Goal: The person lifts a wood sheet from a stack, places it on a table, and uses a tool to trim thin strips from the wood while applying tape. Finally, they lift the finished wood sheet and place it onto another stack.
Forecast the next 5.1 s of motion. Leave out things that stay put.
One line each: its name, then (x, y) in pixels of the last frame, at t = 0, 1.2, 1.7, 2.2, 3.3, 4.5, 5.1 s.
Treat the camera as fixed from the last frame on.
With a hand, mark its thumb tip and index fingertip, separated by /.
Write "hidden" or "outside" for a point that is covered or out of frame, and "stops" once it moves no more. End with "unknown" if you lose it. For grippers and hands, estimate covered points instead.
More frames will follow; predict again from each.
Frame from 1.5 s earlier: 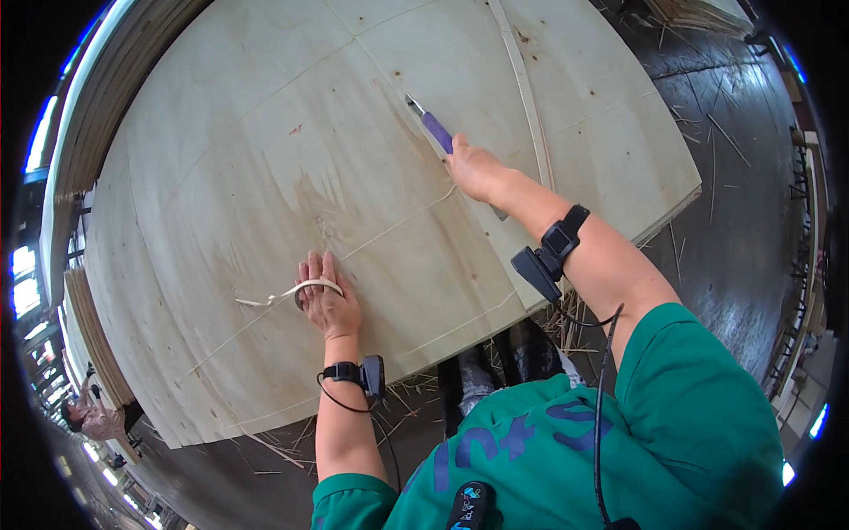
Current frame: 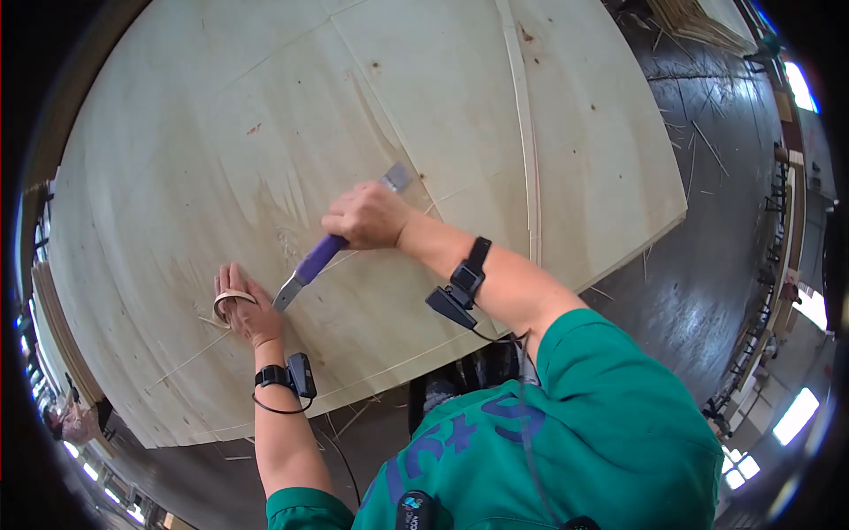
purple-handled utility knife: (322, 254) (381, 158) (397, 131) (307, 151) (507, 254) (335, 241) (381, 245)
roll of paper tape: (235, 306) (241, 304) (242, 299) (241, 298) (258, 307) (261, 332) (262, 325)
thin veneer sliver: hidden (370, 84) (376, 86) (284, 39) hidden hidden hidden
left hand: (250, 285)/(234, 266) (253, 281)/(236, 263) (256, 278)/(239, 262) (255, 277)/(238, 261) (274, 290)/(260, 272) (275, 309)/(263, 290) (277, 305)/(265, 285)
right hand: (337, 233)/(338, 229) (391, 171)/(412, 168) (403, 153)/(425, 156) (319, 184)/(332, 179) (508, 269)/(521, 262) (331, 278)/(354, 267) (400, 274)/(404, 264)

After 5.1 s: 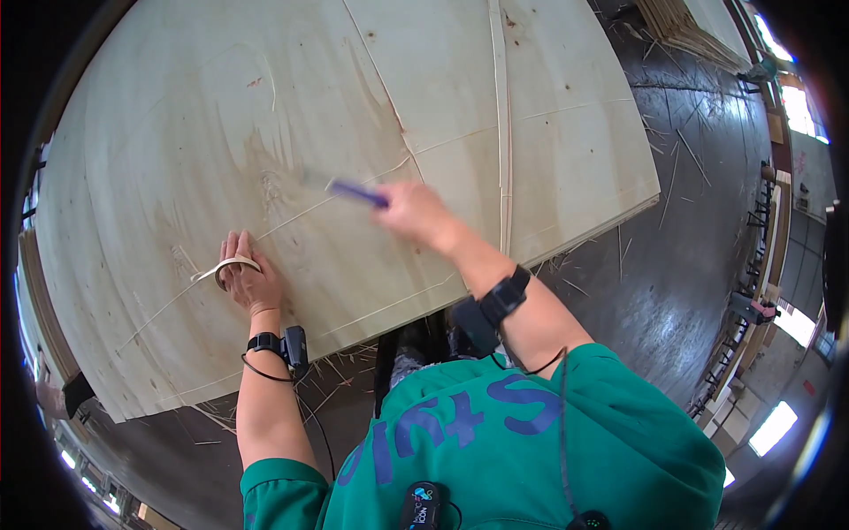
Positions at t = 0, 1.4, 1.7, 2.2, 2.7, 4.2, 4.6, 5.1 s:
purple-handled utility knife: (358, 193) (444, 199) (511, 218) (492, 214) (559, 248) (665, 21) outside hidden
roll of paper tape: (237, 272) (351, 120) (328, 136) (398, 212) (407, 247) (553, 75) outside hidden
long tapered veneer strip: (504, 119) (504, 119) (504, 119) (495, 111) (521, 116) outside outside hidden
left hand: (254, 253)/(245, 232) (393, 126)/(365, 89) (379, 157)/(358, 111) (431, 239)/(434, 211) (436, 255)/(423, 223) (557, 55)/(547, 60) outside unknown
right hand: (374, 221)/(379, 214) (447, 222)/(453, 208) (504, 242)/(512, 224) (493, 236)/(510, 225) (558, 270)/(559, 252) (674, 31)/(669, 29) outside unknown

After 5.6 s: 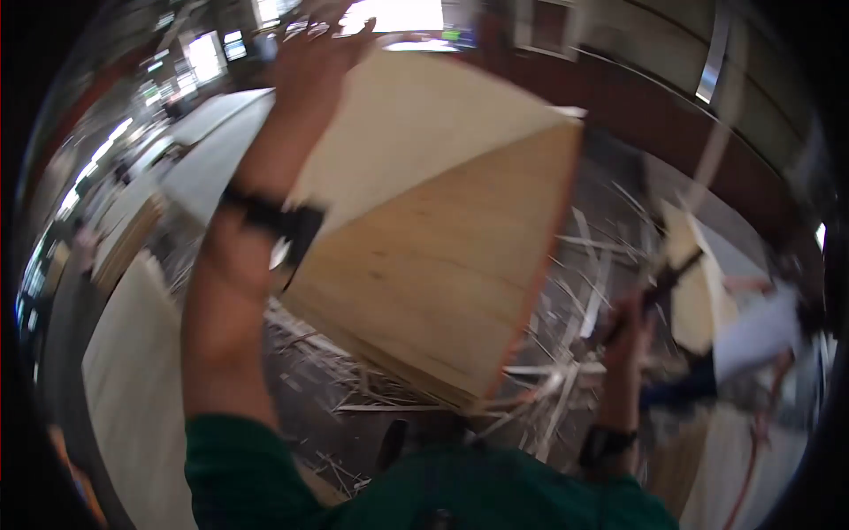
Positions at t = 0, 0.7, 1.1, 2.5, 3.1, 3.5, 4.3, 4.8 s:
purple-handled utility knife: (650, 294) (377, 242) (256, 247) (266, 409) (261, 406) (256, 390) (240, 414) (213, 481)
roll of paper tape: (312, 29) (161, 214) hidden hidden outside outside (300, 526) (231, 525)
long tapered veneer strip: (711, 159) hidden hidden (213, 383) (207, 386) (212, 377) (206, 458) (189, 477)
large pale veneer sheet: (411, 126) (293, 167) (190, 278) (210, 465) (256, 509) (263, 503) (270, 495) (270, 495)
left hand: (370, 56)/(376, 36) (164, 201)/(174, 213) (127, 445)/(136, 452) outside outside outside (294, 510)/(285, 513) (228, 511)/(219, 515)
right hand: (631, 298)/(629, 290) (374, 232)/(367, 232) (249, 251)/(241, 253) (269, 426)/(275, 423) (264, 418)/(267, 415) (258, 410)/(262, 407) (246, 418)/(244, 410) (219, 477)/(212, 474)

